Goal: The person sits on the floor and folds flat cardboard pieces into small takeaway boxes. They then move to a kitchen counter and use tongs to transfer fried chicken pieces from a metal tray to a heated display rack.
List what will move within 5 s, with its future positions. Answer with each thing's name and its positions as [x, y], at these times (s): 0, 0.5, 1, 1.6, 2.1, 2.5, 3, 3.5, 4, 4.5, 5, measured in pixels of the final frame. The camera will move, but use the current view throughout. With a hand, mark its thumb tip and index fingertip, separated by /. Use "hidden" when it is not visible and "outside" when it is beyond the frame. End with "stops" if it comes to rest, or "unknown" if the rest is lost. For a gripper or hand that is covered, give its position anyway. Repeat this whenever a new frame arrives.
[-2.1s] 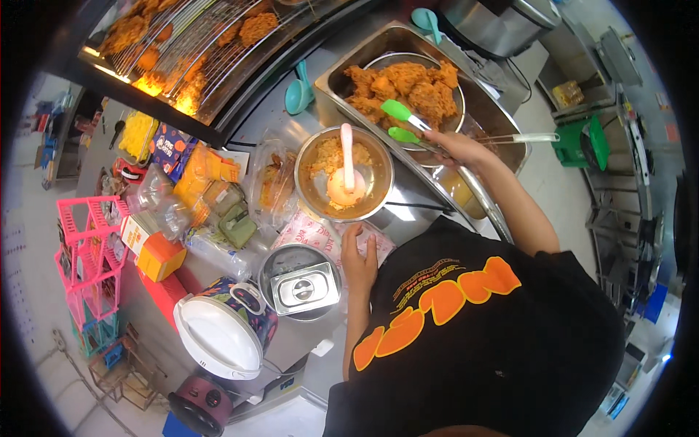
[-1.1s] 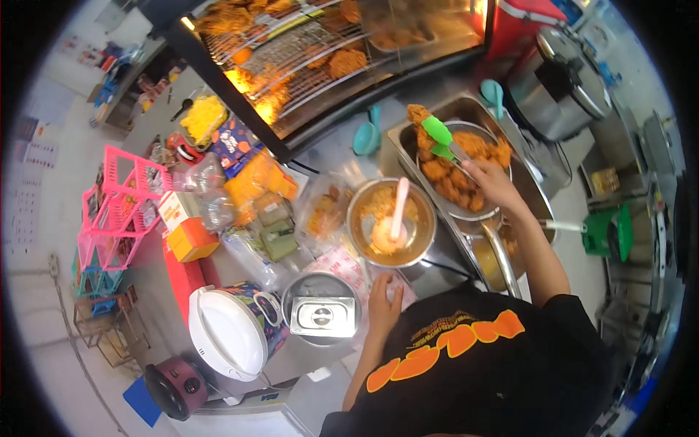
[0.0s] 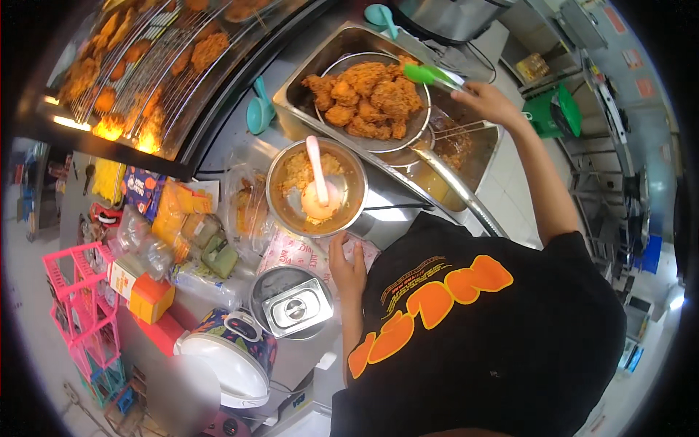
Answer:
green-tipped metal tongs: [435, 76] [406, 110] [416, 109] [450, 103] [390, 73] [386, 73] [248, 58] [175, 31] [378, 88] [361, 92] [388, 78]
fried chicken piece: [366, 76] [366, 76] [366, 76] [366, 76] [366, 76] [362, 79] [216, 62] hidden hidden hidden hidden
plump fried chicken piece: [391, 96] [391, 96] [395, 97] [373, 132] stops
left hand: [357, 244]/[345, 233] [359, 249]/[345, 238] [359, 249]/[347, 238] [359, 247]/[349, 238] [352, 250]/[339, 241] [355, 240]/[343, 230] [352, 241]/[338, 233] [340, 252]/[327, 246] [349, 245]/[336, 236] [353, 253]/[339, 244] [350, 254]/[338, 245]
right hand: [448, 96]/[459, 91] [417, 133]/[430, 112] [434, 124]/[434, 125] [468, 121]/[474, 125] [416, 79]/[400, 54] [410, 73]/[395, 55] [278, 56]/[275, 39] [188, 36]/[214, 24] [391, 104]/[407, 85] [376, 109]/[389, 94] [410, 83]/[408, 94]

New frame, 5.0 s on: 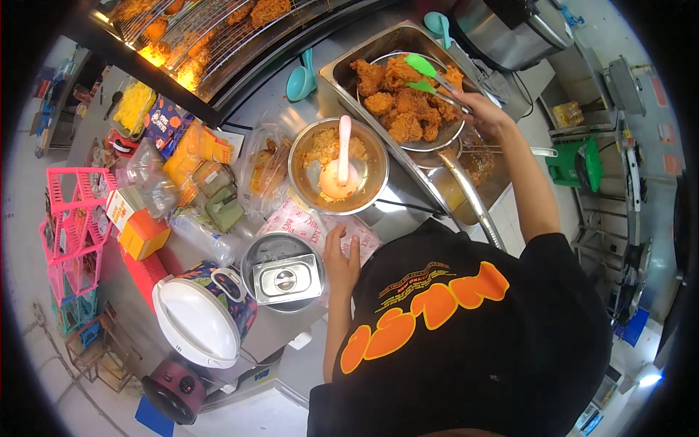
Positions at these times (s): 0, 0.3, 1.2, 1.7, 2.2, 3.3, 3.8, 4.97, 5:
green-tipped metal tongs: [434, 82] [438, 72] [198, 30] [223, 16] [199, 19] [375, 76] [389, 77] outside outside
large fried chicken piece: [402, 72] [398, 49] [170, 25] [169, 30] [171, 26] [178, 33] stops
tapered fried chicken piece: [368, 75] [368, 75] [368, 75] [368, 75] [368, 75] [366, 74] [369, 70] outside [218, 2]
right hand: [453, 92]/[449, 103] [465, 84]/[447, 90] [216, 23]/[194, 49] [238, 15]/[237, 38] [216, 23]/[221, 2] [386, 83]/[405, 80] [405, 88]/[419, 95] [283, 1]/[292, 14] outside/[286, 9]

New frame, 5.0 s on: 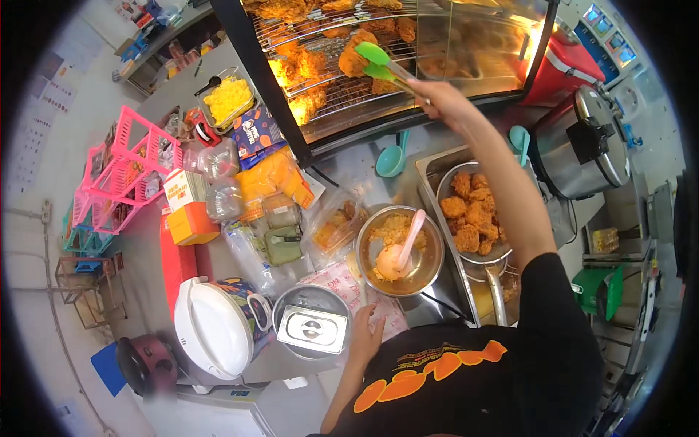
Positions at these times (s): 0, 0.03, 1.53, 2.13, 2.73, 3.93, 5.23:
green-tipped metal tongs: [386, 68] [380, 63] [493, 256] [479, 247] [498, 260] [469, 147] [421, 94]
tapered fried chicken piece: [356, 54] [351, 54] [331, 51] stops
plump fried chicken piece: [467, 238] [467, 238] [467, 238] [466, 241] [471, 245] [434, 121] [356, 46]
left hand: [384, 319]/[376, 308] [385, 319]/[376, 308] [399, 328]/[395, 314] [397, 326]/[392, 313] [399, 321]/[393, 309] [403, 315]/[396, 301] [393, 311]/[385, 300]
right hand: [412, 87]/[414, 102] [403, 79]/[409, 94] [504, 280]/[516, 260] [496, 266]/[501, 242] [517, 271]/[515, 270] [490, 170]/[482, 181] [458, 95]/[436, 122]

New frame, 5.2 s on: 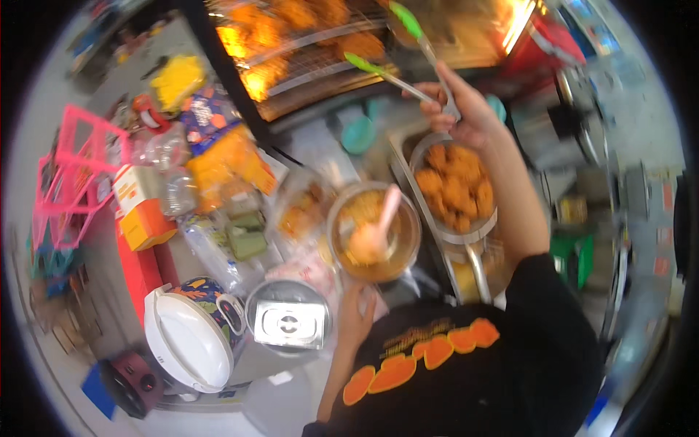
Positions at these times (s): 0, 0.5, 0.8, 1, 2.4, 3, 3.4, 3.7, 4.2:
green-tipped metal tongs: [404, 61] [513, 223] [491, 214] [491, 212] [404, 50] [375, 5] [404, 48] [520, 189] [498, 202]
broad fried chicken piece: [482, 194] [482, 194] [482, 194] [483, 190] [366, 27] outside [358, 2] stops
left hand: [374, 297]/[363, 286] [383, 308]/[377, 294] [381, 314]/[373, 299] [381, 316]/[374, 302] [372, 300]/[362, 288] [373, 301]/[363, 290] [368, 304]/[358, 290] [378, 303]/[371, 289] [382, 310]/[375, 295]
right hand: [448, 65]/[420, 93] [516, 245]/[528, 236] [493, 235]/[505, 232] [493, 231]/[502, 231] [432, 73]/[419, 82] [379, 25]/[398, 28] [428, 77]/[448, 83] [526, 217]/[536, 207] [504, 216]/[504, 232]

